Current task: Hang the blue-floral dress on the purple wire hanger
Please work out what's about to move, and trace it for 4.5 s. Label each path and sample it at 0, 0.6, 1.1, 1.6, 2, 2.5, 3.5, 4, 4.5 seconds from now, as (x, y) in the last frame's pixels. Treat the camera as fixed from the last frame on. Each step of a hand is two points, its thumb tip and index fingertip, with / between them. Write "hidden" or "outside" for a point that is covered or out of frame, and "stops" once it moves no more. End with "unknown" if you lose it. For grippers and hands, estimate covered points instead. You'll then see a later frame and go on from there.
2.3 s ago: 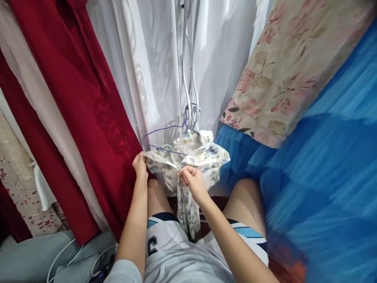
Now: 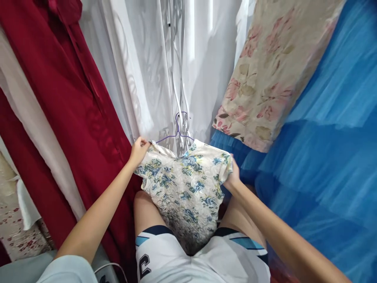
blue-floral white dress: (184, 193) (173, 198) (130, 227) (186, 180) (183, 182) (193, 191) (196, 184) (196, 190) (195, 186)
purple wire hanger: (178, 140) (146, 140) (152, 167) (195, 125) (191, 137) (196, 146) stops
left hand: (150, 142)/(147, 142) (152, 141)/(150, 143) (189, 164)/(187, 143) (137, 156)/(154, 150) (161, 181)/(159, 178) (166, 205)/(164, 203) (202, 210)/(205, 214) (192, 186)/(196, 177) (170, 132)/(172, 134)

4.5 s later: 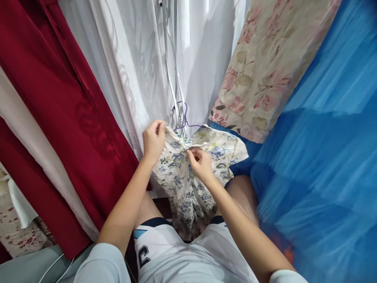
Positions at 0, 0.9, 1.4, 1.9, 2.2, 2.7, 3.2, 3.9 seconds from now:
blue-floral white dress: (191, 179) (202, 189) (226, 212) (198, 214) (183, 183) (182, 180) (179, 184) (178, 189)
purple wire hanger: (187, 130) (187, 130) (187, 130) (187, 130) (187, 130) (187, 130) (187, 130) (189, 144)
left hand: (165, 125)/(167, 128) (179, 171)/(182, 174) (212, 191)/(215, 176) (161, 199)/(155, 199) (144, 159)/(146, 157) (146, 158)/(148, 156) (148, 150)/(148, 152) (168, 137)/(170, 135)
right hand: (188, 151)/(190, 157) (218, 185)/(221, 191) (207, 209)/(197, 200) (218, 202)/(210, 192) (204, 160)/(201, 149) (199, 152)/(202, 156) (201, 159)/(206, 166) (194, 165)/(200, 173)

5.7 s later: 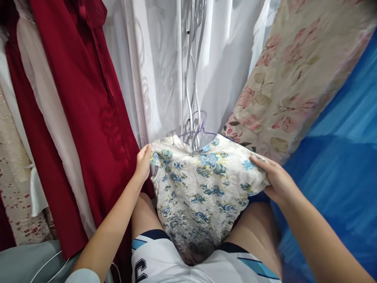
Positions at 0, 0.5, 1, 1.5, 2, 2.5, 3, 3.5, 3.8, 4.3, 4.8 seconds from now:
blue-floral white dress: (199, 193) (194, 192) (189, 192) (185, 192) (191, 191) (198, 189) (194, 189) (197, 192) (197, 192) (190, 198) (187, 181)
purple wire hanger: (199, 135) (197, 140) (194, 145) (192, 150) stops
right hand: (251, 157)/(244, 155) outside/(238, 234) (327, 260)/(277, 237) (205, 210)/(205, 219) (200, 208)/(198, 222) (200, 218)/(201, 227) (199, 213)/(198, 211) (204, 218)/(209, 225) (209, 207)/(209, 212) (191, 151)/(192, 160) (194, 187)/(199, 194)

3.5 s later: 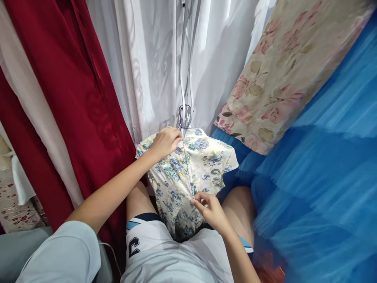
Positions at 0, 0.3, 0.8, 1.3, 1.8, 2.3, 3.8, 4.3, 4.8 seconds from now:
blue-floral white dress: (186, 177) (185, 177) (178, 182) (176, 167) (176, 199) (219, 212) (186, 177) (182, 180) (170, 191)
purple wire hanger: (183, 127) (183, 127) (183, 127) (183, 127) (183, 127) (183, 127) (179, 132) (179, 130) (141, 131)
left hand: (180, 140)/(181, 141) (179, 133)/(180, 134) (179, 139)/(182, 136) (134, 135)/(131, 131) (168, 164)/(164, 161) (198, 214)/(199, 219) (154, 133)/(152, 130) (160, 136)/(157, 137) (147, 124)/(150, 135)
right hand: (192, 201)/(196, 207) (196, 191)/(196, 196) (182, 138)/(182, 147) (183, 173)/(188, 180) (187, 191)/(187, 188) (224, 166)/(225, 174) (206, 139)/(204, 142) (230, 145)/(226, 151) (184, 182)/(172, 162)

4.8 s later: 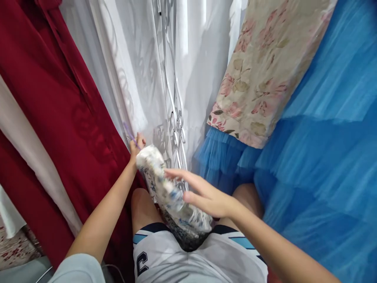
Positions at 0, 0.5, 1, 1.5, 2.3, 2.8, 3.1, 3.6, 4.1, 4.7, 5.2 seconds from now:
blue-floral white dress: (171, 200) (129, 224) (185, 178) (186, 189) (186, 183) (193, 183) (189, 182) (189, 187) (187, 166) (202, 187) (212, 218)
purple wire hanger: (134, 140) (155, 179) (187, 130) (187, 142) stops
left hand: (139, 133)/(144, 143) (182, 144)/(189, 149) (159, 179)/(161, 171) (168, 200)/(164, 190) (164, 205)/(157, 196) (192, 220)/(195, 221) (194, 233)/(201, 231) (183, 150)/(186, 147) (135, 140)/(138, 142) (167, 167)/(170, 169) (204, 187)/(212, 190)
right hand: (181, 192)/(167, 171) (191, 196)/(189, 166) (217, 147)/(218, 129) (196, 168)/(184, 144) (190, 204)/(193, 214) (193, 206)/(194, 214) (188, 147)/(189, 154) (190, 150)/(192, 155) (186, 175)/(189, 180) (208, 191)/(213, 199) (206, 208)/(200, 201)

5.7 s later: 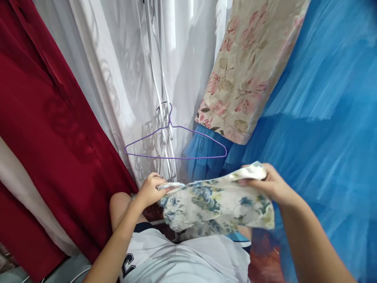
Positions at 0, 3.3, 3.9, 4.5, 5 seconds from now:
blue-floral white dress: (215, 206) hidden hidden (162, 180) (161, 181)
purple wire hanger: (174, 142) hidden hidden (163, 139) (163, 139)

